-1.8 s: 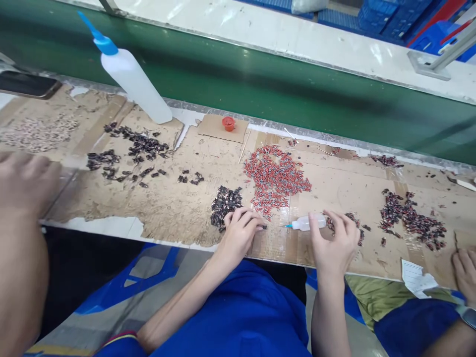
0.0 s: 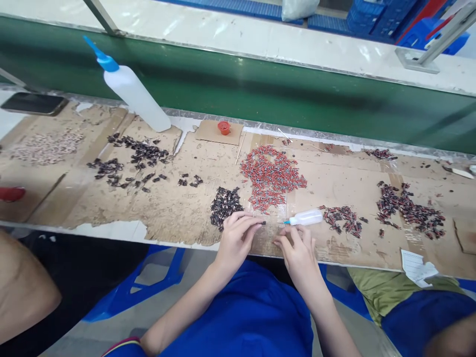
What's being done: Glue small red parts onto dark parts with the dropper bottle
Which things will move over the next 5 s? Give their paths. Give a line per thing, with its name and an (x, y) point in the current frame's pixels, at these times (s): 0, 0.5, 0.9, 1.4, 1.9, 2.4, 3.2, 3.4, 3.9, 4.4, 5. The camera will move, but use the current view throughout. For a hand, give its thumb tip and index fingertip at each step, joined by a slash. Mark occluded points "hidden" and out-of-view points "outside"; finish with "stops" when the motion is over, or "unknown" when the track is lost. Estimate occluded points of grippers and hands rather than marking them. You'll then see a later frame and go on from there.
small clear dropper bottle with blue tip: (306, 218) (306, 218) (306, 218) (306, 218) (306, 218) (309, 222) (294, 221) (296, 221) (295, 221) (306, 220) (314, 224)
small dark part: (263, 223) (272, 231) (275, 231) (275, 232) hidden hidden hidden hidden hidden hidden hidden
small red part: (274, 239) (274, 229) (276, 230) (276, 231) hidden hidden hidden hidden hidden hidden hidden
small dark part: hidden hidden hidden hidden hidden (265, 224) (267, 222) (267, 222) (267, 222) (266, 222) (254, 213)
left hand: (258, 225)/(265, 223) (268, 232)/(273, 230) (272, 232)/(277, 232) (273, 234)/(278, 233) (248, 216)/(255, 214) (260, 221)/(266, 222) (260, 221)/(266, 221) (260, 221)/(266, 222) (260, 221)/(266, 223) (259, 219)/(267, 219) (246, 214)/(256, 210)
right hand: (278, 240)/(272, 242) (278, 234)/(273, 229) (278, 234)/(273, 230) (281, 237)/(274, 232) (328, 224)/(334, 212) (303, 229)/(307, 218) (289, 218)/(288, 220) (292, 218)/(289, 220) (292, 217)/(289, 220) (303, 218)/(309, 211) (264, 210)/(263, 214)

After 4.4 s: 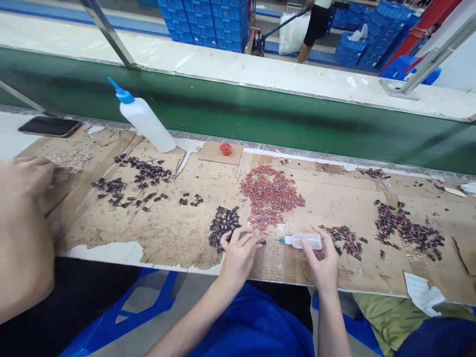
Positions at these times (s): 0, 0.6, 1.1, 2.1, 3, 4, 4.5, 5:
small clear dropper bottle with blue tip: (303, 241) (312, 246) (312, 246) (312, 246) (312, 246) (312, 246) (310, 241) (308, 239)
small dark part: (264, 242) (252, 234) (261, 234) (268, 245) (273, 255) hidden hidden hidden
small red part: hidden hidden (269, 232) (269, 244) (274, 254) hidden hidden hidden
left hand: (257, 239)/(265, 239) (244, 234)/(253, 231) (255, 236)/(262, 234) (265, 246)/(273, 245) (269, 259)/(277, 254) (237, 216)/(244, 210) (234, 207)/(242, 211) (255, 239)/(262, 230)
right hand: (301, 239)/(306, 231) (262, 230)/(261, 234) (272, 234)/(268, 234) (268, 243)/(273, 243) (277, 257)/(270, 253) (315, 251)/(324, 230) (301, 247)/(306, 234) (302, 238)/(301, 234)

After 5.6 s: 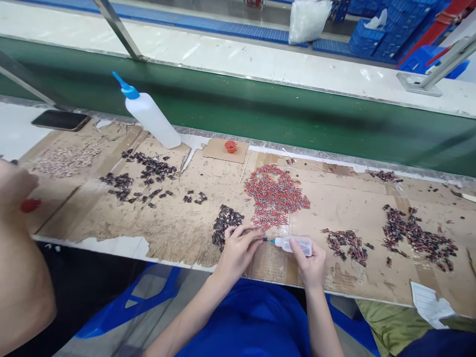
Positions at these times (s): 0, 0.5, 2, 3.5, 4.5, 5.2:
small clear dropper bottle with blue tip: (295, 244) (292, 244) (309, 248) (309, 248) (315, 246) (305, 248)
small dark part: (266, 239) (265, 239) (248, 237) (263, 242) hidden hidden
left hand: (259, 237)/(263, 236) (259, 237)/(262, 238) (239, 239)/(251, 233) (258, 244)/(264, 243) (246, 216)/(248, 219) (266, 242)/(269, 243)
right hand: (289, 239)/(288, 243) (288, 238)/(285, 242) (265, 230)/(266, 232) (266, 245)/(263, 242) (307, 251)/(312, 238) (303, 244)/(299, 245)

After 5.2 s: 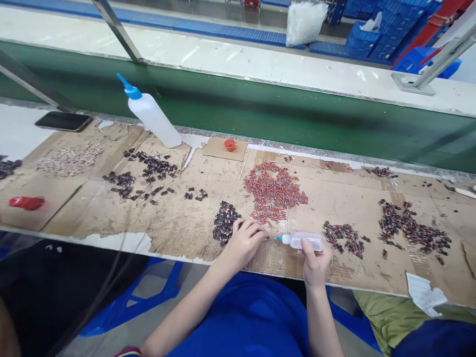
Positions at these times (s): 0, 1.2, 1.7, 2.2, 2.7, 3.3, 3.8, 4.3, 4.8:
small clear dropper bottle with blue tip: (303, 241) (298, 236) (296, 236) (317, 235) (321, 245) stops
small dark part: (268, 237) (270, 234) (270, 234) (263, 232) (253, 231) (260, 231) (263, 226) (265, 226) hidden
left hand: (266, 236)/(268, 237) (266, 233)/(270, 233) (266, 233)/(270, 234) (257, 232)/(266, 231) (246, 232)/(255, 232) (255, 230)/(261, 230) (259, 226)/(264, 225) (261, 229)/(265, 227) (262, 224)/(263, 209)
right hand: (302, 237)/(298, 239) (298, 231)/(293, 238) (296, 231)/(292, 241) (325, 232)/(338, 229) (273, 223)/(269, 225) (269, 226)/(265, 225) (266, 225)/(264, 223) (268, 230)/(264, 226) (315, 233)/(313, 229)

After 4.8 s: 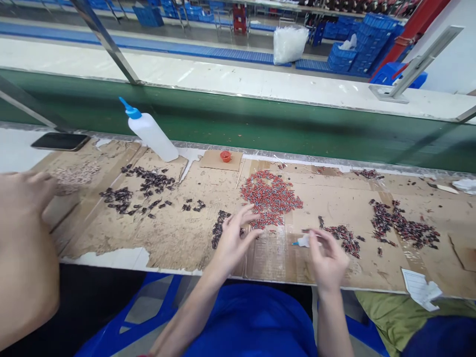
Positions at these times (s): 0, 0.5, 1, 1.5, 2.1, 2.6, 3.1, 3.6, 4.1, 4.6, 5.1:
small clear dropper bottle with blue tip: (306, 241) (313, 240) (321, 240) (296, 237) (289, 233) (290, 234) (292, 236) (300, 241) (307, 234) stops
small dark part: hidden hidden hidden (267, 238) (267, 238) (267, 238) (267, 239) (266, 239) (259, 230) (265, 229) (269, 228)
left hand: (260, 230)/(260, 215) (255, 237)/(265, 238) (265, 242)/(278, 242) (262, 239)/(268, 235) (262, 237)/(267, 236) (263, 236)/(267, 237) (263, 237)/(267, 239) (261, 238)/(267, 238) (255, 234)/(261, 230) (262, 231)/(268, 228) (265, 229)/(271, 227)
right hand: (310, 234)/(309, 231) (311, 243)/(312, 234) (325, 239)/(319, 233) (295, 235)/(293, 235) (287, 233)/(285, 236) (288, 233)/(286, 237) (291, 233)/(290, 241) (294, 232)/(297, 229) (270, 227)/(270, 228) stops

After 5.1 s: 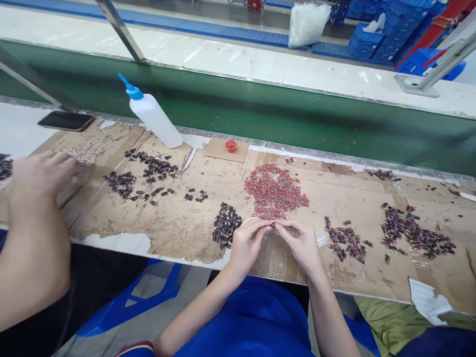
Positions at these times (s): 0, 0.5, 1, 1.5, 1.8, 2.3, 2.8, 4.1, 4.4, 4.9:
small clear dropper bottle with blue tip: (321, 239) (321, 239) (321, 239) (321, 239) (311, 247) (338, 257) (310, 243) (291, 232) (297, 235) (295, 234)
left hand: (268, 226)/(275, 225) (269, 228)/(276, 227) (270, 232)/(275, 229) (251, 221)/(255, 215) (242, 222)/(248, 227) (267, 234)/(273, 238) (262, 237)/(268, 239) (261, 235)/(266, 235) (262, 235)/(267, 236) (257, 233)/(265, 232)
right hand: (275, 226)/(271, 224) (275, 227)/(271, 225) (276, 233)/(270, 230) (322, 241)/(321, 230) (314, 246)/(314, 236) (342, 248)/(325, 241) (307, 236)/(302, 243) (292, 230)/(290, 239) (299, 231)/(295, 239) (303, 222)/(309, 218)

